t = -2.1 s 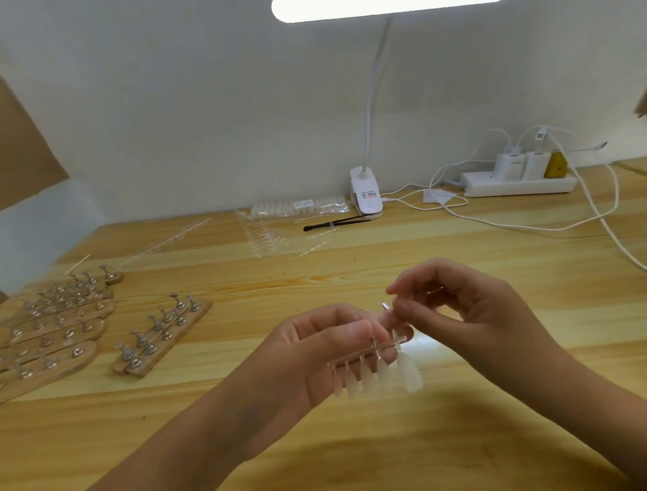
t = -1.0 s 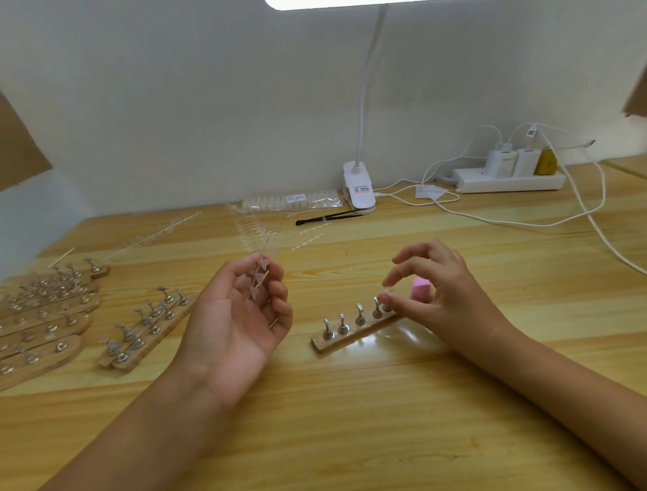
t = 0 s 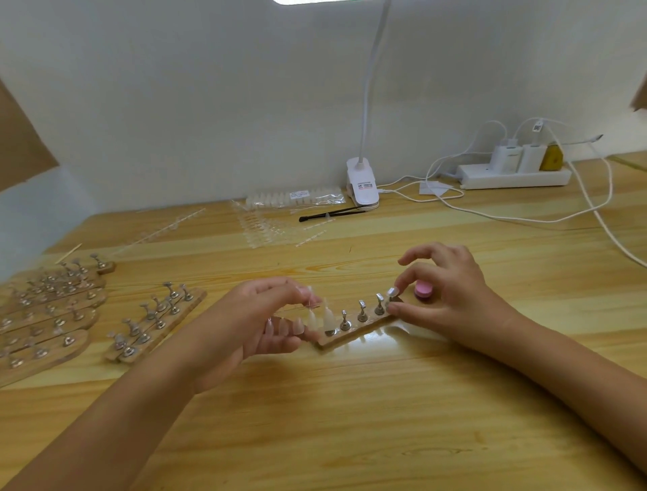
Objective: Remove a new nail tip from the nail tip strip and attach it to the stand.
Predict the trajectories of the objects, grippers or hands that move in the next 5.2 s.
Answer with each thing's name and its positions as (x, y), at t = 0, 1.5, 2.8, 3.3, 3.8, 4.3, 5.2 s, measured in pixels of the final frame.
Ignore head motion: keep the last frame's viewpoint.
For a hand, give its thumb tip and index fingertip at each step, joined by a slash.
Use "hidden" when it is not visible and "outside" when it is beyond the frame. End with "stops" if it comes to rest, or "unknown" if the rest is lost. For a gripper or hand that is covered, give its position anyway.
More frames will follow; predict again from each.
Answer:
clear nail tip strip: (298, 316) (280, 279) (289, 289) (290, 289) (317, 320) (281, 282) (347, 320)
clear nail tip: (392, 293) hidden (359, 281) (363, 271) (396, 294) (403, 301) (400, 306)
left hand: (313, 295)/(323, 310) (286, 256)/(304, 270) (322, 267)/(324, 281) (322, 264)/(332, 278) (348, 281)/(362, 298) (300, 265)/(302, 271) (366, 305)/(353, 319)
right hand: (385, 313)/(393, 298) (340, 304)/(334, 299) (361, 285)/(366, 279) (370, 277)/(364, 275) (414, 306)/(405, 295) (410, 312)/(401, 299) (414, 287)/(412, 263)

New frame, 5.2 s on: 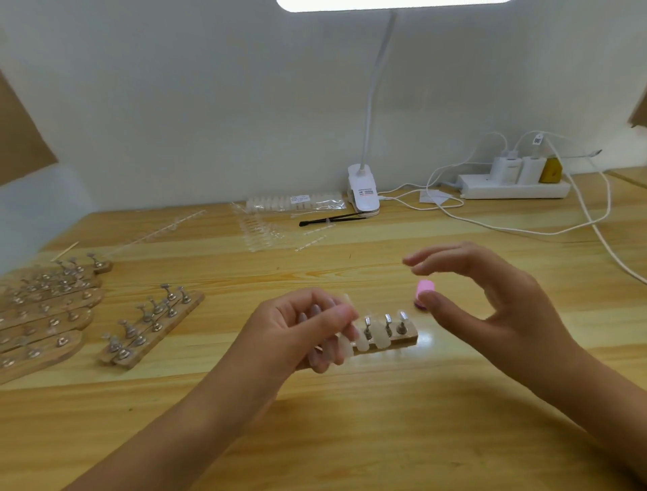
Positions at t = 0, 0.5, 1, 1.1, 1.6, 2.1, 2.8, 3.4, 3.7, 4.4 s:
clear nail tip strip: (349, 329) (350, 345) (356, 343) (349, 344) (370, 344) (359, 332) (376, 416) (388, 462) (391, 451) (388, 380)
clear nail tip: hidden hidden hidden hidden (405, 308) (398, 311) (401, 298) (392, 310) (391, 310) hidden
left hand: (368, 314)/(355, 328) (389, 368)/(385, 350) (381, 345)/(388, 362) (382, 349)/(386, 358) (373, 338)/(384, 357) (365, 320)/(378, 343) (393, 369)/(404, 393) (400, 438)/(404, 452) (401, 421)/(418, 440) (384, 377)/(407, 377)
right hand: (416, 297)/(414, 272) (388, 341)/(382, 331) (385, 345)/(386, 346) (386, 348)/(387, 347) (393, 312)/(398, 317) (403, 330)/(388, 309) (406, 312)/(392, 300) (393, 321)/(379, 310) (390, 324)/(380, 316) (385, 354)/(380, 344)

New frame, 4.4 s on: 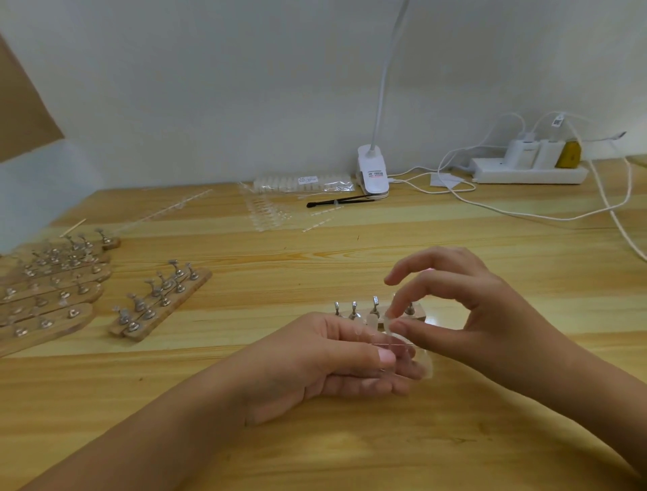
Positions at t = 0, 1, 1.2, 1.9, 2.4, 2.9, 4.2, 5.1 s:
clear nail tip strip: (396, 356) (405, 336) (392, 305) (382, 321) hidden hidden hidden (382, 301)
clear nail tip: hidden (408, 296) (408, 288) (401, 293) hidden hidden (375, 300) (375, 300)
left hand: (393, 354)/(415, 355) (388, 339)/(428, 340) (375, 310)/(403, 314) (374, 317)/(403, 331) unknown
right hand: (395, 330)/(389, 321) (411, 303)/(408, 297) (415, 299)/(400, 284) (407, 305)/(397, 287) unknown

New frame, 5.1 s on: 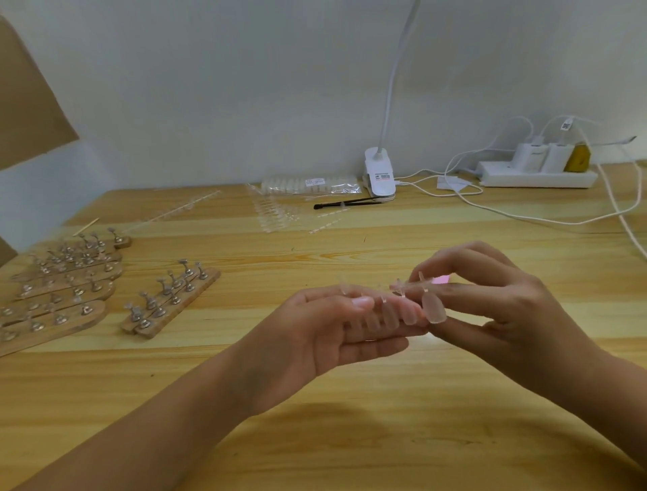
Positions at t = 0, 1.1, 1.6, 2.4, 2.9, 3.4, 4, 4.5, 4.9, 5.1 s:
clear nail tip strip: (389, 304) (266, 234) (271, 241) (321, 258) (317, 257) (318, 258) (320, 258) (319, 258) (331, 272) (366, 299)
clear nail tip: (400, 291) (356, 302) (358, 306) (360, 305) (371, 277) (341, 301) (358, 304) stops
left hand: (374, 297)/(420, 310) (264, 238)/(279, 220) (273, 243)/(286, 225) (327, 264)/(342, 259) (321, 261)/(337, 258) (320, 260)/(337, 258) (328, 267)/(338, 258) (328, 269)/(338, 260) (343, 270)/(357, 270) (378, 296)/(392, 313)
right hand: (415, 309)/(395, 290) (363, 309)/(351, 296) (362, 314)/(350, 306) (363, 320)/(355, 302) (376, 281)/(362, 278) (345, 304)/(341, 293) (360, 304)/(357, 294) (360, 311)/(357, 300) (390, 260)/(379, 236) (370, 270)/(360, 248)

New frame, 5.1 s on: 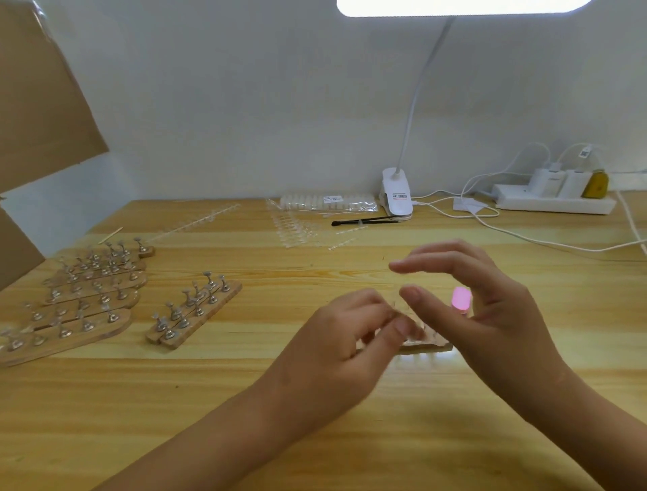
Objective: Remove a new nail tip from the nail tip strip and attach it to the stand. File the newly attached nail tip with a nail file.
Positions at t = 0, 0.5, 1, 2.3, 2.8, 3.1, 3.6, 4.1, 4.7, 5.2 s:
clear nail tip strip: (392, 319) hidden hidden (351, 251) stops
wooden nail stand base: (417, 345) (417, 345) (417, 345) (417, 345) (417, 345) (417, 345) (417, 345) (417, 345) (433, 396) (451, 406)
pink and purple nail buffer: (461, 300) (461, 300) (461, 300) (461, 300) (461, 300) (461, 300) (461, 300) (461, 300) (461, 300) (484, 297)
metal nail holder peg: (438, 332) (438, 332) (438, 332) hidden hidden hidden hidden hidden (438, 347) (444, 351)
clear nail tip: (441, 321) (441, 321) (441, 321) hidden hidden hidden hidden hidden (441, 336) (444, 341)
clear nail tip: (425, 322) (425, 322) (425, 322) (425, 322) (425, 322) (425, 322) (425, 322) (431, 332) (441, 350) (457, 358)
clear nail tip: (404, 323) (404, 323) (404, 323) (404, 323) (404, 323) (404, 323) (404, 323) (404, 323) (439, 370) (463, 381)
clear nail tip: (382, 325) (382, 325) (382, 325) (382, 325) (382, 325) (382, 325) hidden hidden (436, 393) (469, 410)
clear nail tip: hidden (391, 313) (424, 276) (378, 283) (376, 292) (372, 296) (366, 319) (365, 325) (432, 414) (471, 434)
left hand: (407, 317)/(419, 334) (402, 321)/(386, 353) (372, 287)/(380, 266) (376, 286)/(383, 293) (378, 295)/(369, 274) (373, 294)/(359, 268) (371, 339)/(370, 329) (375, 342)/(365, 335) (363, 402)/(375, 396) (428, 382)/(437, 340)
right hand: (403, 291)/(393, 270) (393, 317)/(391, 316) (431, 287)/(427, 276) (385, 291)/(375, 282) (383, 298)/(374, 283) (377, 306)/(370, 288) (368, 324)/(370, 315) (362, 329)/(371, 324) (461, 273)/(452, 251) (441, 308)/(439, 289)

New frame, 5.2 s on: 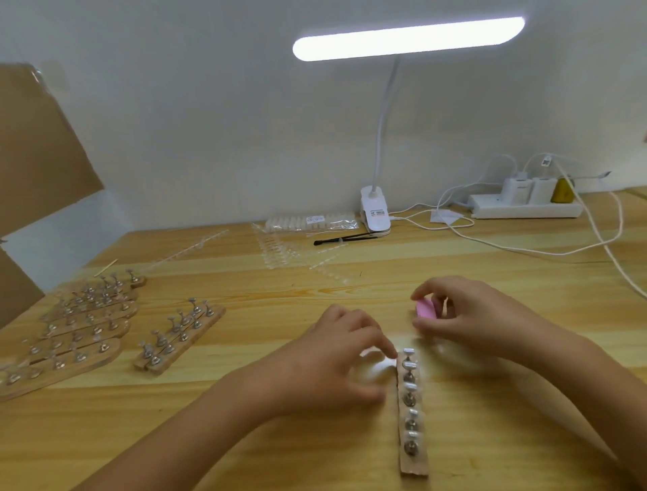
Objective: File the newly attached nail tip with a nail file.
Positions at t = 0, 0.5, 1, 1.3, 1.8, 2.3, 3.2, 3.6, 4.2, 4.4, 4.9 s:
pink and purple nail buffer: (426, 310) (432, 263) (431, 244) (407, 263) (404, 302) (402, 313) (409, 299) (399, 315) (406, 299) (403, 299) (386, 322)
metal nail holder peg: (408, 361) (407, 360) (389, 320) (383, 307) (381, 310) (382, 309) (382, 305) (379, 310) (375, 310) stops
clear nail tip: (408, 351) (407, 351) (387, 311) (384, 299) (382, 302) (383, 306) (384, 299) (380, 305) stops
left hand: (393, 392)/(404, 351) (410, 363)/(412, 349) (395, 316)/(399, 322) (392, 311)/(392, 304) (395, 305)/(391, 299) (387, 311)/(396, 298) (382, 306)/(393, 303) (388, 312)/(389, 319) (382, 305)/(387, 319) stops
right hand: (409, 319)/(408, 301) (437, 251)/(412, 260) (436, 258)/(413, 227) (414, 273)/(397, 250) (407, 301)/(392, 293) (400, 310)/(378, 299) (410, 297)/(384, 284) (396, 319)/(387, 304) (405, 309)/(406, 294) (400, 310)/(401, 293) (390, 319)/(391, 302)

